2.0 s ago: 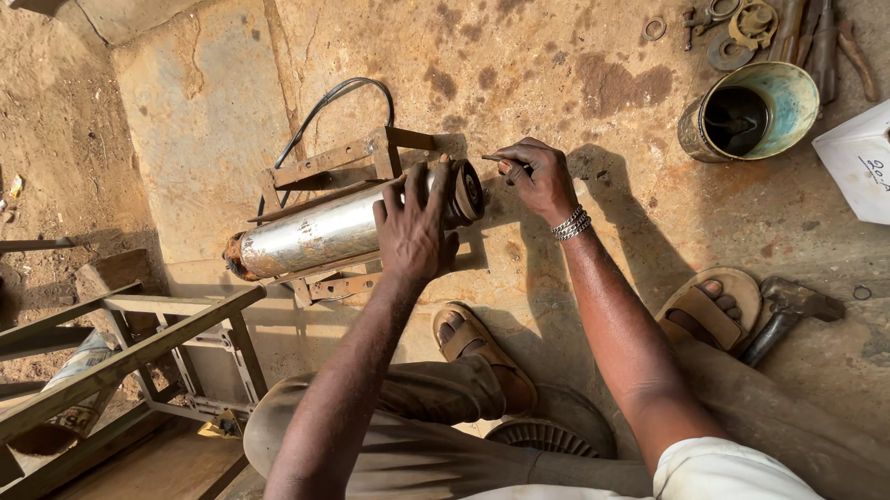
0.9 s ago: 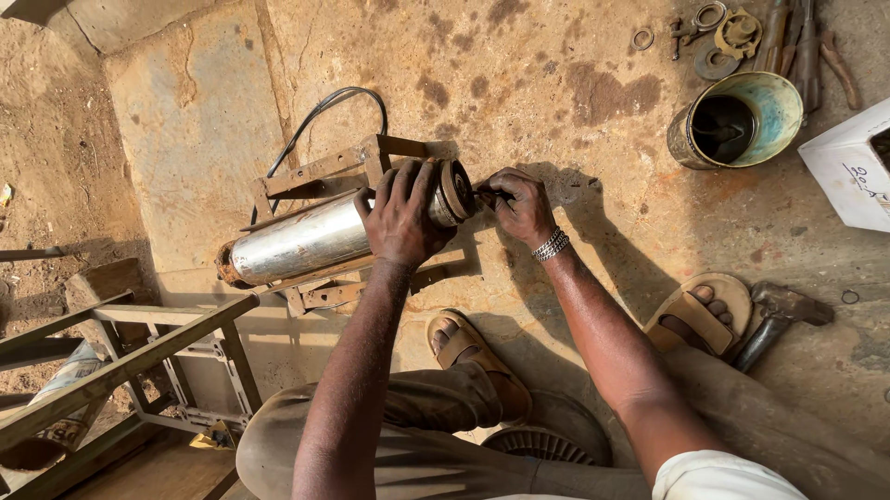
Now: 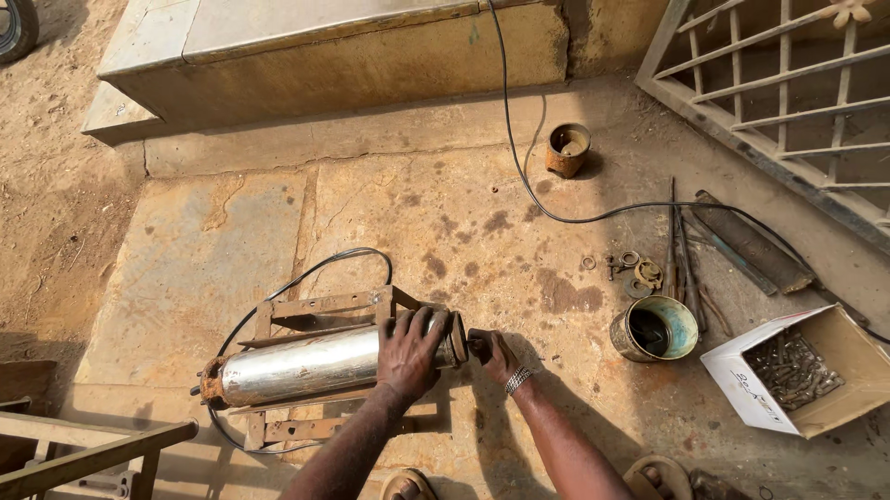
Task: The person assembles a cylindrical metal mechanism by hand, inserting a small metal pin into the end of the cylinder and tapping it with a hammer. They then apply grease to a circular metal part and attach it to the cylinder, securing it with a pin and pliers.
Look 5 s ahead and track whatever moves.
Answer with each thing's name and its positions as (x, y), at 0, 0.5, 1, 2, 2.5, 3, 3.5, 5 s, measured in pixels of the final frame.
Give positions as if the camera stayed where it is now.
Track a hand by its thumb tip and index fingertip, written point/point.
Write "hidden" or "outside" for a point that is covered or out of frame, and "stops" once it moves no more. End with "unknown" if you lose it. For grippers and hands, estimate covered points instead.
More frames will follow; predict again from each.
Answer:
steel cylindrical pump motor with cable: (334, 362) (340, 360) (353, 355) (341, 374) (346, 365) (346, 366) (343, 367) (342, 374)
small L-shaped hex key: (473, 343) hidden hidden (466, 342) (457, 362) (459, 350) (468, 355) (471, 369)
left hand: (429, 365)/(443, 309) (440, 355)/(458, 307) (457, 360)/(462, 304) (427, 373)/(426, 337) (441, 363)/(411, 328) (441, 362)/(412, 330) (418, 379)/(425, 311) (420, 372)/(432, 317)
right hand: (474, 345)/(468, 330) (482, 343)/(488, 324) (496, 326)/(500, 362) (470, 332)/(464, 329) (457, 365)/(461, 360) (460, 361)/(461, 361) (460, 353)/(462, 351) (473, 366)/(473, 364)

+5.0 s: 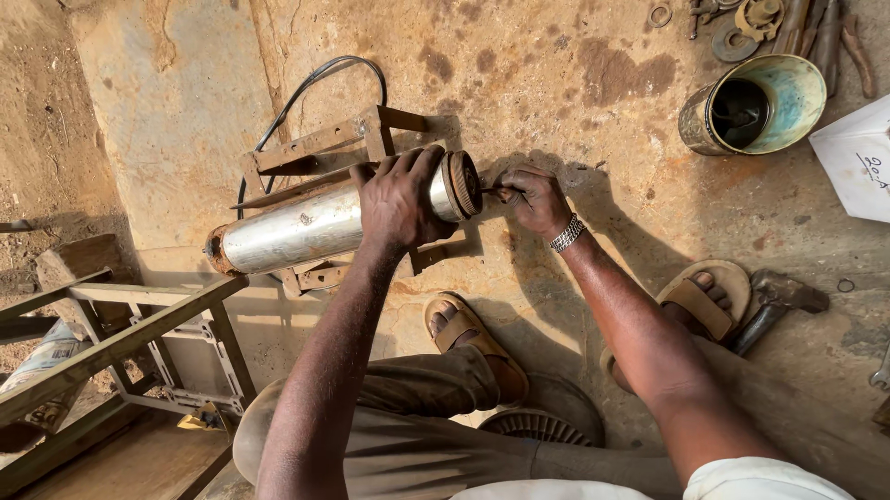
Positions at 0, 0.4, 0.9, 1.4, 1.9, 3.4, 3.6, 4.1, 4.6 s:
small L-shaped hex key: (491, 190) (485, 184) (485, 169) (491, 171) (522, 139) (480, 177) (478, 176) (476, 166) (487, 165)
left hand: (433, 201)/(433, 135) (448, 232)/(428, 148) (441, 208)/(423, 128) (455, 203)/(431, 129) (449, 222)/(431, 159) (457, 185)/(414, 152) (461, 183)/(415, 152) (460, 182)/(415, 152) (445, 206)/(430, 115)
right hand: (493, 186)/(493, 183) (504, 177)/(484, 169) (469, 164)/(473, 171) (478, 158)/(486, 173) (519, 126)/(509, 126) (487, 175)/(486, 174) (487, 175)/(484, 175) (488, 172)/(484, 173) (470, 156)/(473, 162)

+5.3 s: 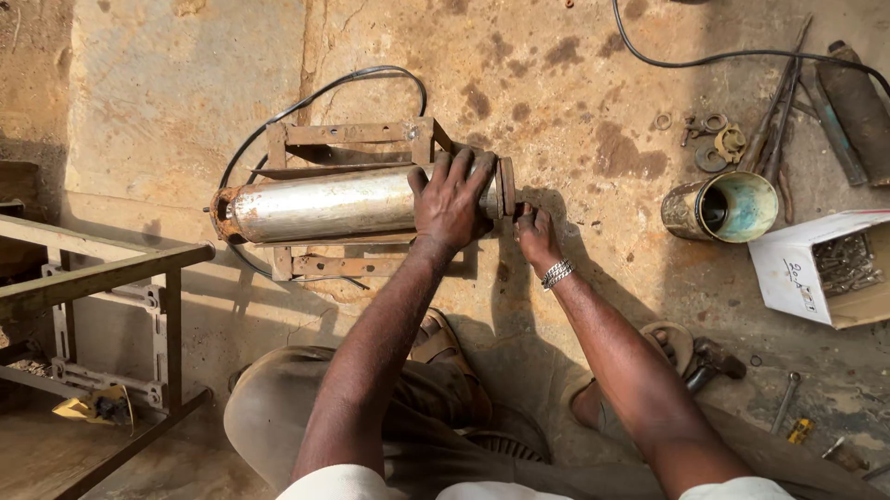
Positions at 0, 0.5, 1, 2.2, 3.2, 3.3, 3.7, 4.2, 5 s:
small L-shaped hex key: (519, 210) (579, 192) (535, 205) (519, 228) (502, 211) (507, 210) (516, 210) (517, 209) (561, 229)
left hand: (481, 227)/(485, 160) (474, 234)/(496, 164) (463, 220)/(487, 183) (475, 216)/(476, 188) (453, 234)/(459, 183) (445, 248)/(458, 181) (444, 232)/(464, 169) (468, 234)/(488, 176) (456, 208)/(490, 149)
right hand: (521, 201)/(518, 201) (574, 172)/(569, 174) (518, 206)/(519, 202) (494, 222)/(501, 206) (501, 210)/(492, 213) (498, 210)/(493, 204) (498, 202)/(484, 209) (500, 202)/(492, 213) (554, 210)/(574, 197)

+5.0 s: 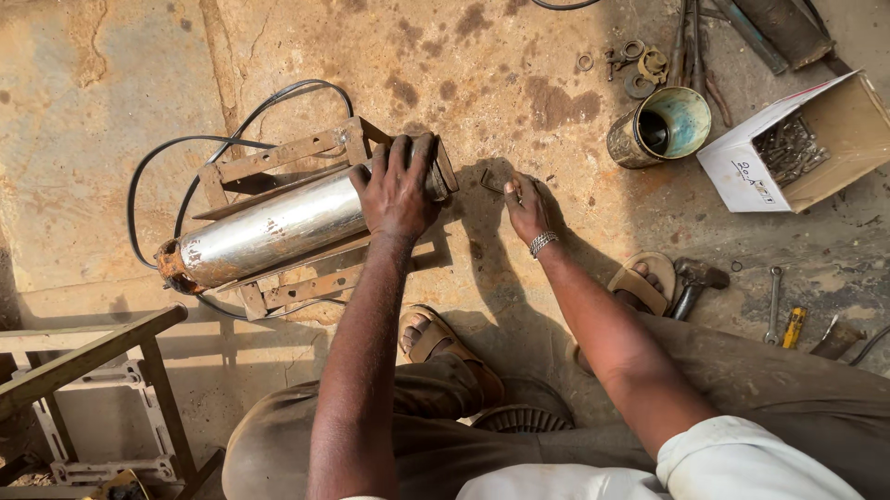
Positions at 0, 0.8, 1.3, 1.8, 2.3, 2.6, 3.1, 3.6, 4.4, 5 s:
small L-shaped hex key: (512, 192) (490, 199) stops
metal-handled hammer: (695, 285) (703, 266) (516, 205) (509, 197) (484, 154) (486, 162) (488, 196) (558, 203) (569, 200) (569, 200)
left hand: (409, 201)/(423, 134) (438, 194)/(425, 119) (421, 191)/(425, 120) (410, 196)/(415, 125) (415, 211)/(404, 132) (403, 214)/(401, 136) (395, 216)/(397, 142) (387, 208)/(412, 139) (409, 210)/(404, 150) (424, 243)/(402, 175)
right hand: (505, 176)/(520, 159) (664, 263)/(718, 255) (529, 180)/(502, 192) (501, 176)/(492, 190) (456, 139)/(460, 149) (456, 147)/(462, 158) (465, 177)/(471, 179) (536, 209)/(549, 173) (421, 230)/(404, 140) (413, 191)/(416, 145)

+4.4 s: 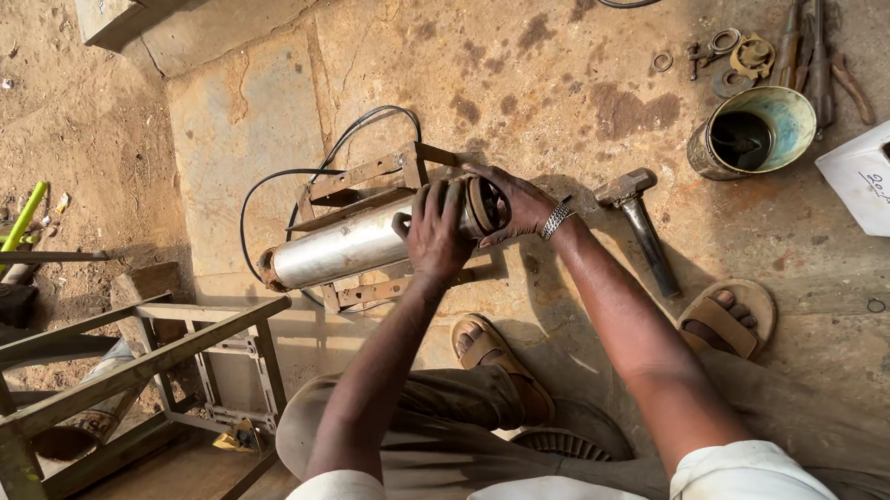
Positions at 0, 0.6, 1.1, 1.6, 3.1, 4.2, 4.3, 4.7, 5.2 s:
steel cylindrical pump motor with cable: (381, 237) (378, 233) (385, 233) (391, 234) (393, 231) (367, 292) (369, 294) (370, 293) (378, 287)
open grease tin: (752, 133) (752, 133) (752, 133) (752, 133) (756, 129) (806, 208) (806, 208) (806, 208) (808, 196)
round brass part: (752, 57) (752, 57) (752, 57) (752, 57) (752, 57) (751, 73) (755, 73) (679, 107) (637, 124)
left hand: (467, 223)/(458, 168) (481, 255)/(459, 190) (293, 233)/(253, 255) (288, 244)/(285, 265) (281, 240)/(272, 249) (253, 284)/(247, 280) (253, 285)/(250, 285) (257, 284)/(247, 274) (263, 295)/(260, 285)
right hand: (476, 243)/(462, 158) (461, 208)/(473, 162) (480, 214)/(486, 162) (496, 214)/(499, 163) (738, 202)/(712, 127) (741, 119)/(766, 57) (754, 117)/(773, 65) (692, 148)/(694, 113) (808, 261)/(800, 154)

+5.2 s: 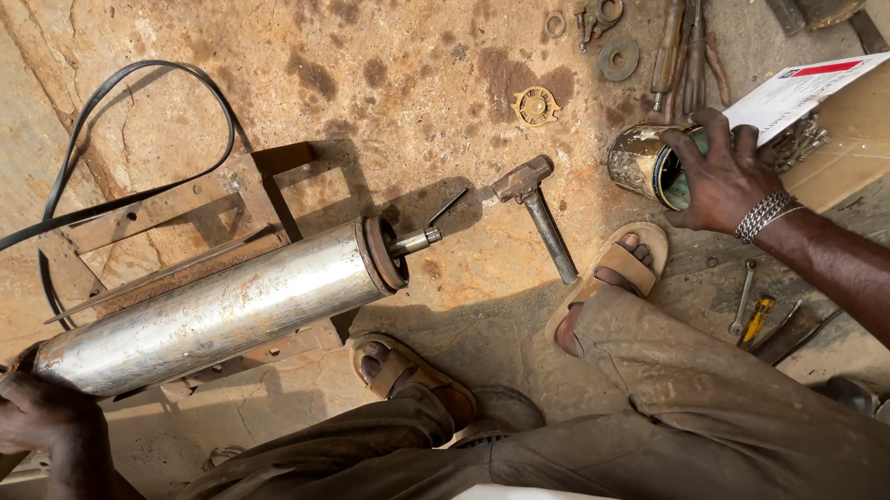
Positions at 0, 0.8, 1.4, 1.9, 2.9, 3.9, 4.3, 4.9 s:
steel cylindrical pump motor with cable: (225, 312) (231, 289) (251, 270) (241, 273) (233, 272) (233, 267) (230, 271) (215, 281)
open grease tin: (665, 167) (472, 56) (468, 49) stops
thin grease applicator rod: hidden hidden hidden (541, 20) (557, 10) (510, 65) (492, 62) (478, 37)
left hand: (25, 391)/(11, 372) (18, 352)/outside (28, 332)/(0, 326) (42, 349)/(17, 330) (23, 337)/(2, 333) (28, 332)/(5, 324) (24, 334)/outside (30, 354)/(12, 341)
right hand: (670, 233)/(665, 130) (476, 54)/(463, 12) (450, 64)/(469, 71) (596, 10)/(582, 12) (594, 14)/(598, 5) (529, 73)/(536, 54) (522, 64)/(530, 57) (671, 10)/(672, 5)

